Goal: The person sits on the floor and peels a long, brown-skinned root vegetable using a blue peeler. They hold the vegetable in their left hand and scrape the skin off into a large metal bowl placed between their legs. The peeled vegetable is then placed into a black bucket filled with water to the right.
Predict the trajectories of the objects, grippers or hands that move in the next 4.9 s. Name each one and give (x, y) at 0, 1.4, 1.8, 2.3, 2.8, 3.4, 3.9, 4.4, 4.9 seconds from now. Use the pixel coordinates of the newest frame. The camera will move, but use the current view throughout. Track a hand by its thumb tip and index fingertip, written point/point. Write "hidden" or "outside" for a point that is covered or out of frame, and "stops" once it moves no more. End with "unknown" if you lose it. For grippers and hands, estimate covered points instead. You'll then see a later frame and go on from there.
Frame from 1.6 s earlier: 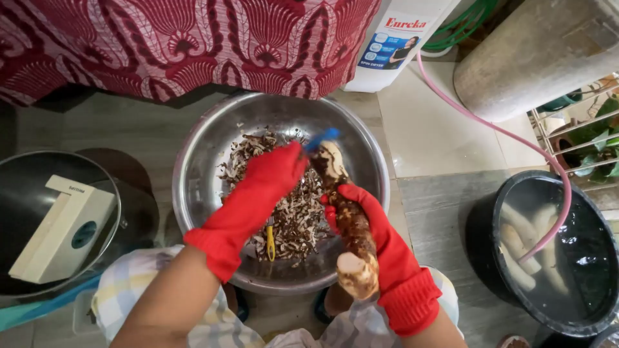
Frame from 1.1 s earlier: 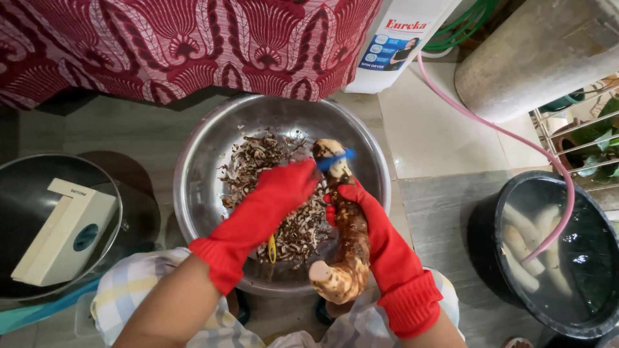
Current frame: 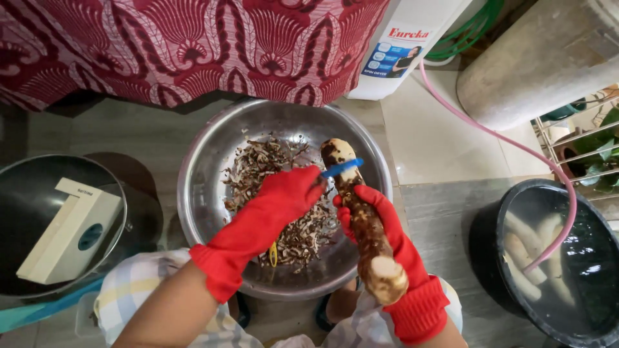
long curved brown root vegetable: (366, 220) (376, 228) (371, 230) (370, 235) (371, 234) (364, 232) (371, 234) (366, 234) (365, 221)
blue peeler: (333, 171) (333, 176) (301, 142) (294, 150) (305, 152) (306, 152) (313, 150) (285, 141) (274, 175)
left hand: (324, 190)/(312, 190) (322, 191)/(317, 182) (304, 159)/(295, 159) (298, 164)/(289, 167) (309, 171)/(301, 168) (311, 171)/(306, 170) (313, 172)/(308, 166) (298, 140)/(299, 155) (297, 166)/(297, 176)
right hand: (357, 188)/(338, 197) (364, 189)/(339, 198) (364, 190)/(340, 198) (360, 194)/(336, 208) (362, 196)/(343, 203) (355, 199)/(340, 191) (362, 196)/(337, 200) (355, 191)/(328, 205) (358, 203)/(330, 196)

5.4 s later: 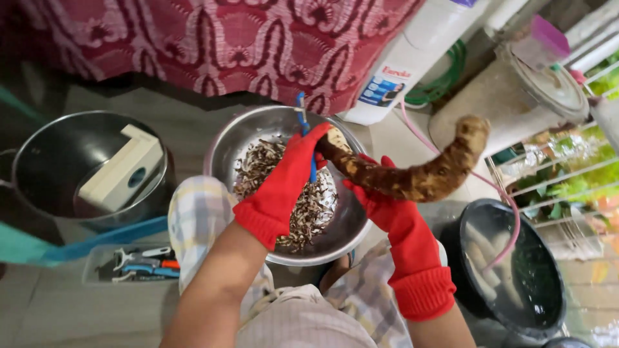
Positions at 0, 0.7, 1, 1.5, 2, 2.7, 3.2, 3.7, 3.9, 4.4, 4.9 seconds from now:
long curved brown root vegetable: (392, 182) (379, 213) (374, 224) (374, 223) (371, 220) (364, 218) (372, 220) (375, 216) stops
blue peeler: (307, 133) (349, 170) (345, 165) (345, 177) (340, 157) (339, 149) (338, 169) (336, 178) (323, 158) (335, 176) (338, 170)
left hand: (330, 124)/(319, 134) (344, 175)/(335, 176) (334, 175)/(328, 174) (334, 183)/(329, 177) (335, 172)/(325, 174) (345, 162)/(332, 169) (333, 178)/(324, 179) (331, 187)/(322, 187) (326, 169)/(316, 173) (328, 184)/(323, 185) (335, 178)/(326, 182)
right hand: (387, 161)/(363, 158) (364, 182)/(349, 183) (361, 194)/(353, 183) (361, 193)/(353, 182) (358, 190)/(350, 180) (353, 189)/(349, 177) (358, 188)/(344, 185) (359, 190)/(341, 191) stops

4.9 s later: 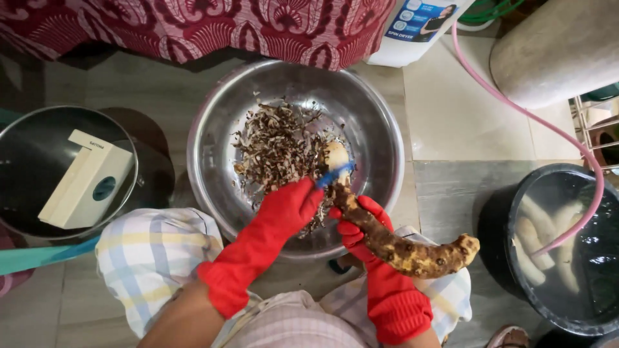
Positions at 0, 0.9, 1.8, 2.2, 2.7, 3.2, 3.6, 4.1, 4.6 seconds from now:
long curved brown root vegetable: (378, 237) (376, 240) (388, 190) (349, 166) (318, 161) (336, 180) (328, 184) (317, 188) (329, 183)
blue peeler: (328, 179) (313, 152) (286, 139) (274, 136) (278, 120) (325, 118) (329, 176) (308, 125) (321, 163)
left hand: (322, 193)/(313, 193) (311, 174)/(307, 168) (305, 125)/(306, 147) (293, 133)/(300, 144) (317, 133)/(307, 132) (329, 139)/(316, 124) (316, 183)/(305, 179) (303, 134)/(293, 130) (309, 170)/(305, 158)
right hand: (362, 198)/(336, 206) (356, 198)/(338, 212) (391, 200)/(375, 149) (394, 173)/(376, 150) (335, 195)/(339, 196) (311, 188)/(321, 175) (308, 194)/(317, 186) (302, 201)/(311, 188) (312, 194)/(318, 187)

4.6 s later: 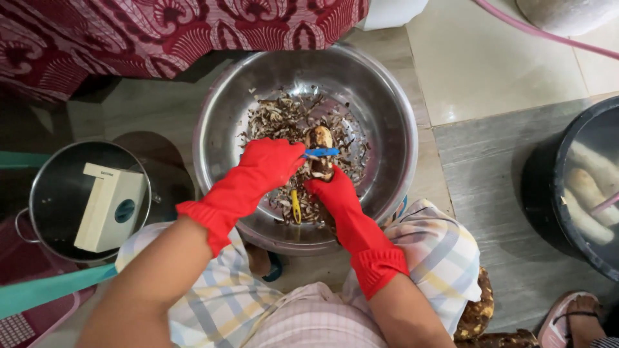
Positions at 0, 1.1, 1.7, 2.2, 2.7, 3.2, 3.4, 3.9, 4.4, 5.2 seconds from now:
long curved brown root vegetable: (322, 173) (315, 183) (312, 184) (317, 178) (317, 178) (316, 183) (319, 182) (316, 184) stops
blue peeler: (314, 153) (286, 119) (284, 119) (293, 129) (309, 166) (293, 130) (306, 170) (284, 125) (292, 129) (290, 135)
left hand: (303, 162)/(298, 151) (281, 129)/(274, 124) (276, 133)/(269, 135) (289, 140)/(296, 146) (296, 177)/(285, 178) (291, 147)/(283, 139) (296, 185)/(288, 176) (287, 141)/(278, 142) (291, 152)/(284, 152) (285, 152)/(279, 146)
right hand: (305, 188)/(313, 179) (298, 197)/(311, 180) (299, 195)/(312, 176) (298, 188)/(311, 167) (299, 190)/(310, 177) (295, 194)/(304, 178) (298, 190)/(307, 176) (295, 200)/(304, 178) (294, 203)/(307, 173) (298, 198)/(312, 163)

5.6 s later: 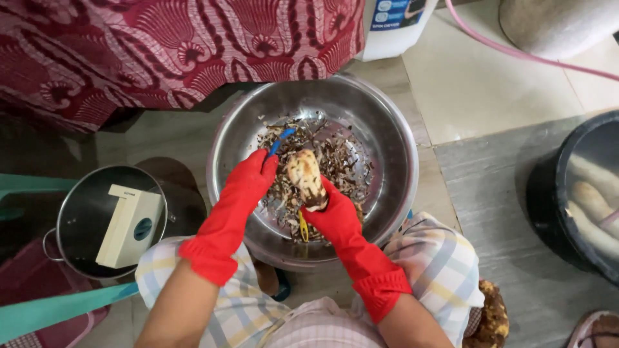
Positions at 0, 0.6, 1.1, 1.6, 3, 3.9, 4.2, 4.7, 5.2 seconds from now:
long curved brown root vegetable: (313, 196) (320, 192) (321, 188) (319, 191) (317, 197) (314, 197) (317, 197) (326, 191) (329, 202)
blue peeler: (277, 145) (283, 153) (317, 176) (318, 175) (291, 153) (309, 170) (293, 153) (302, 145) (320, 189)
left hand: (278, 160)/(273, 160) (288, 168)/(286, 170) (298, 187)/(299, 176) (302, 193)/(294, 192) (287, 172)/(283, 168) (291, 186)/(287, 186) (289, 172)/(276, 178) (301, 168)/(296, 160) (309, 202)/(302, 193)
right hand: (303, 211)/(315, 177) (298, 199)/(308, 183) (309, 207)/(321, 188) (301, 205)/(309, 187) (301, 209)/(312, 183) (300, 211)/(313, 182) (305, 208)/(311, 185) (295, 206)/(309, 190) (340, 170)/(312, 193)

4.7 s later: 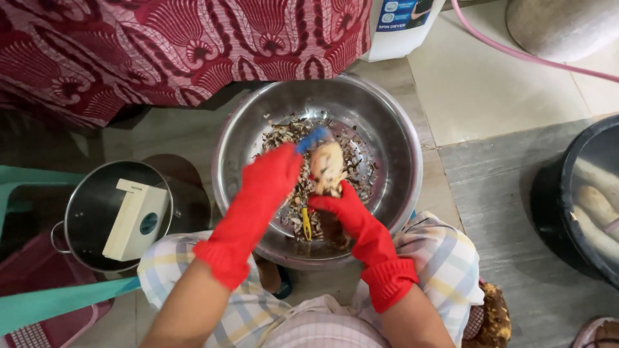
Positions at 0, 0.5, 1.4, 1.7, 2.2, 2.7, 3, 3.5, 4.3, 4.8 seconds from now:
long curved brown root vegetable: (329, 189) (332, 200) (334, 202) (339, 202) (345, 201) (345, 199) (336, 196) (328, 190) (320, 173) (297, 149)
blue peeler: (306, 143) (323, 187) (297, 138) (323, 183) (317, 158) (303, 155) (324, 176) (301, 141) (302, 198) (273, 157)
left hand: (304, 166)/(299, 158) (311, 200)/(305, 191) (304, 152)/(299, 152) (318, 196)/(316, 187) (316, 178)/(312, 178) (307, 174)/(310, 179) (318, 196)/(314, 183) (297, 160)/(291, 162) (308, 168)/(321, 175) (305, 163)/(289, 149)
right hand: (298, 203)/(312, 188) (343, 168)/(314, 191) (352, 168)/(323, 200) (357, 169)/(326, 198) (360, 170)/(331, 201) (364, 160)/(330, 195) (339, 165)/(316, 184) (310, 200)/(318, 167) (318, 229)/(325, 197) (347, 180)/(343, 189)

